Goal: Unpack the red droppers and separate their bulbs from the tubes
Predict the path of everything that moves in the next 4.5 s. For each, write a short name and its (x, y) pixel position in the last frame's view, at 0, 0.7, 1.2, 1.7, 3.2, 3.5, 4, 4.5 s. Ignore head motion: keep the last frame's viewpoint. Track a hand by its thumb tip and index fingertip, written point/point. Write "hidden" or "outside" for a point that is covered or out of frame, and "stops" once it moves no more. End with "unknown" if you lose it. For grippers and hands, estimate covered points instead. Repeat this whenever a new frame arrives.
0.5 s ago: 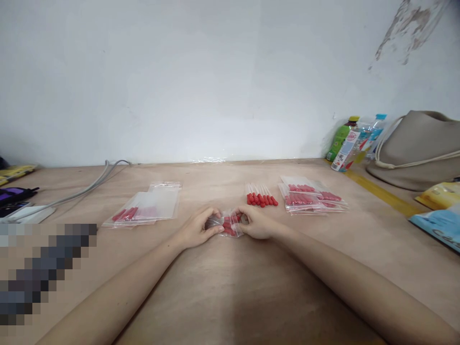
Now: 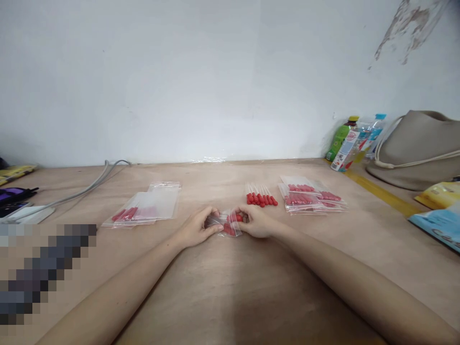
clear zip bag: (223, 223) (217, 217) (214, 213) (214, 213) (216, 217) (226, 230) stops
bunch of red-bulb droppers: (234, 218) (245, 199) hidden hidden hidden hidden hidden hidden
bunch of red-bulb droppers: (226, 228) (219, 221) (215, 218) (216, 217) (218, 220) (229, 232) (234, 234) (240, 232)
left hand: (222, 226)/(219, 218) (214, 221)/(210, 214) (212, 218)/(206, 212) (212, 218)/(206, 212) (214, 226)/(214, 210) (224, 242)/(229, 221) (228, 250)/(233, 222) (227, 249)/(233, 225)
right hand: (232, 226)/(231, 222) (251, 193)/(249, 190) (240, 199)/(234, 193) (239, 202)/(239, 200) (241, 216)/(239, 216) (246, 233)/(238, 233) (240, 240)/(236, 235) (250, 237)/(246, 234)

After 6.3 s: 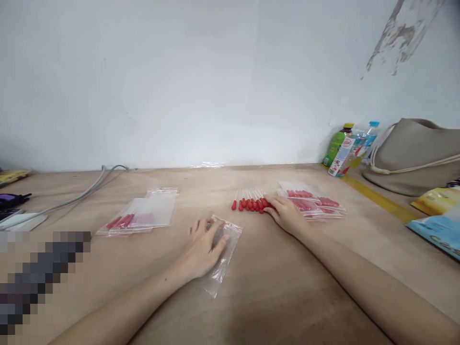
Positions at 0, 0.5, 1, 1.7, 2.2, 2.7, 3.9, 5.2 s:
clear zip bag: (219, 255) (208, 243) (175, 211) stops
clear zip bag: (128, 217) (128, 217) (128, 217) (128, 188) (220, 226) (218, 226) (217, 221) (230, 244)
bunch of red-bulb droppers: hidden hidden hidden (126, 197) (225, 225) (226, 224) (224, 225) (233, 239)
bunch of red-bulb droppers: hidden hidden hidden (127, 202) (213, 231) hidden hidden (236, 252)
left hand: (225, 236)/(226, 224) (210, 222)/(206, 219) (148, 194)/(144, 194) (121, 182)/(115, 182) (217, 216)/(207, 207) (234, 242)/(236, 239) (228, 233)/(229, 239) (228, 255)/(235, 230)
right hand: (266, 207)/(261, 198) (256, 222)/(250, 215) (254, 224)/(247, 217) (254, 223)/(248, 220) (247, 237)/(241, 226) (244, 232)/(240, 233) (235, 234)/(232, 239) (242, 235)/(240, 233)

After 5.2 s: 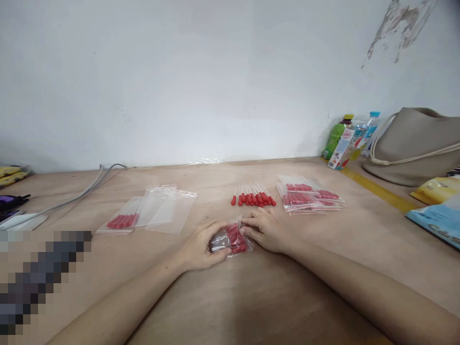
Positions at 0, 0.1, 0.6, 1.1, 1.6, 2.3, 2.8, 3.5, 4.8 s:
bunch of red-bulb droppers: (232, 234) (230, 231) (231, 229) (231, 229) (229, 231) (236, 226) (245, 220) (241, 187) (228, 197)
bunch of red-bulb droppers: (236, 246) (234, 245) (235, 242) (236, 242) (233, 237) (235, 234) (238, 233) (234, 237) (234, 237)
left hand: (227, 249)/(235, 225) (228, 247)/(233, 223) (228, 246)/(233, 222) (229, 246)/(233, 223) (230, 242)/(233, 226) (228, 239)/(232, 225) (228, 240)/(230, 225) (188, 208)/(185, 204) (224, 205)/(222, 195)
right hand: (241, 229)/(239, 228) (241, 233)/(235, 223) (240, 227)/(233, 227) (246, 242)/(232, 225) (243, 234)/(233, 225) (244, 231)/(240, 225) (255, 212)/(253, 210) (235, 187)/(233, 188) (253, 224)/(250, 223)

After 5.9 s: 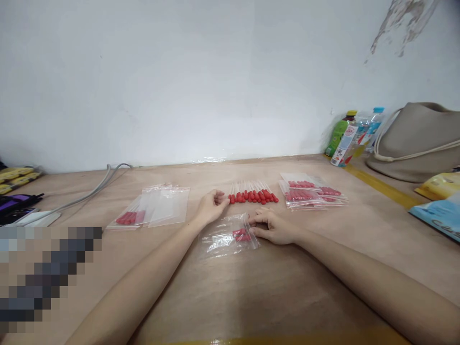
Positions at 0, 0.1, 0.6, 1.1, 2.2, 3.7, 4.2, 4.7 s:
clear zip bag: (229, 237) (230, 236) (231, 234) (229, 234) (220, 240) (179, 202) (165, 208) (165, 208)
clear zip bag: (132, 213) (132, 213) (132, 213) (132, 213) (132, 213) (132, 213) (134, 213) (166, 184)
bunch of red-bulb droppers: (237, 236) (238, 236) (236, 236) (240, 234) (248, 191) hidden hidden hidden
left hand: (229, 200)/(225, 196) (227, 207)/(226, 203) (234, 246)/(239, 223) (233, 247)/(238, 223) (237, 245)/(247, 227) (179, 198)/(179, 195) (141, 203)/(131, 207) (160, 181)/(156, 184)
right hand: (251, 232)/(247, 230) (250, 233)/(247, 231) (249, 245)/(245, 235) (250, 240)/(250, 235) (247, 190)/(242, 192) (262, 213)/(263, 215) stops

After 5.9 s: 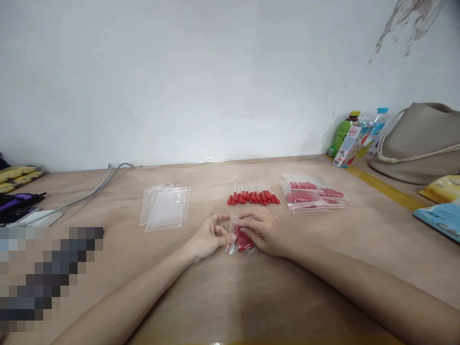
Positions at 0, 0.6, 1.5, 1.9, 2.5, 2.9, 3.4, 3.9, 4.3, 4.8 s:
clear zip bag: (249, 239) (249, 242) (250, 240) (250, 244) (243, 233) (244, 232) (246, 232) (243, 232) stops
bunch of red-bulb droppers: (244, 237) hidden hidden hidden (238, 231) (239, 231) (235, 231) (214, 222) (181, 182) (226, 197)
bunch of red-bulb droppers: (246, 246) (246, 251) (245, 246) (243, 244) (238, 241) (241, 237) stops
left hand: (240, 237)/(230, 220) (241, 245)/(235, 224) (241, 233)/(238, 238) (231, 227)/(229, 226) (227, 233)/(234, 232) (235, 242)/(238, 224) (238, 240)/(239, 227) (212, 219)/(211, 213) (179, 184)/(176, 179) (228, 200)/(229, 194)
right hand: (245, 229)/(235, 227) (235, 237)/(233, 238) (238, 230)/(234, 231) (243, 230)/(237, 230) (255, 244)/(249, 229) (256, 239)/(250, 226) stops

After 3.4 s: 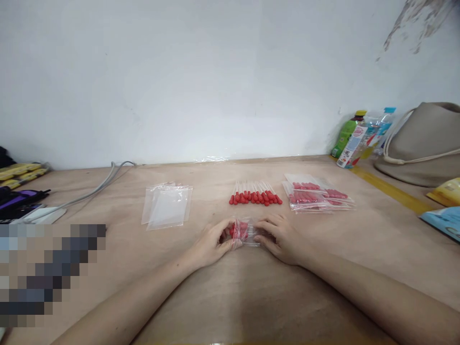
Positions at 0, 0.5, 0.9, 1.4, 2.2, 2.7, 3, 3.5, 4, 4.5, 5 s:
bunch of red-bulb droppers: (237, 231) (216, 222) (183, 181) (228, 196) stops
bunch of red-bulb droppers: (243, 235) (242, 236) (242, 236) (242, 236) (242, 236) (242, 236) (242, 236) (241, 237) (238, 236) (206, 210) (211, 189)
left hand: (240, 240)/(241, 227) (214, 219)/(213, 212) (181, 183)/(178, 178) (230, 200)/(231, 194) (232, 208)/(233, 195) (230, 205)/(230, 195) (222, 202)/(222, 198) (238, 246)/(245, 223) (232, 241)/(242, 237) (197, 208)/(198, 202) (210, 197)/(216, 193)

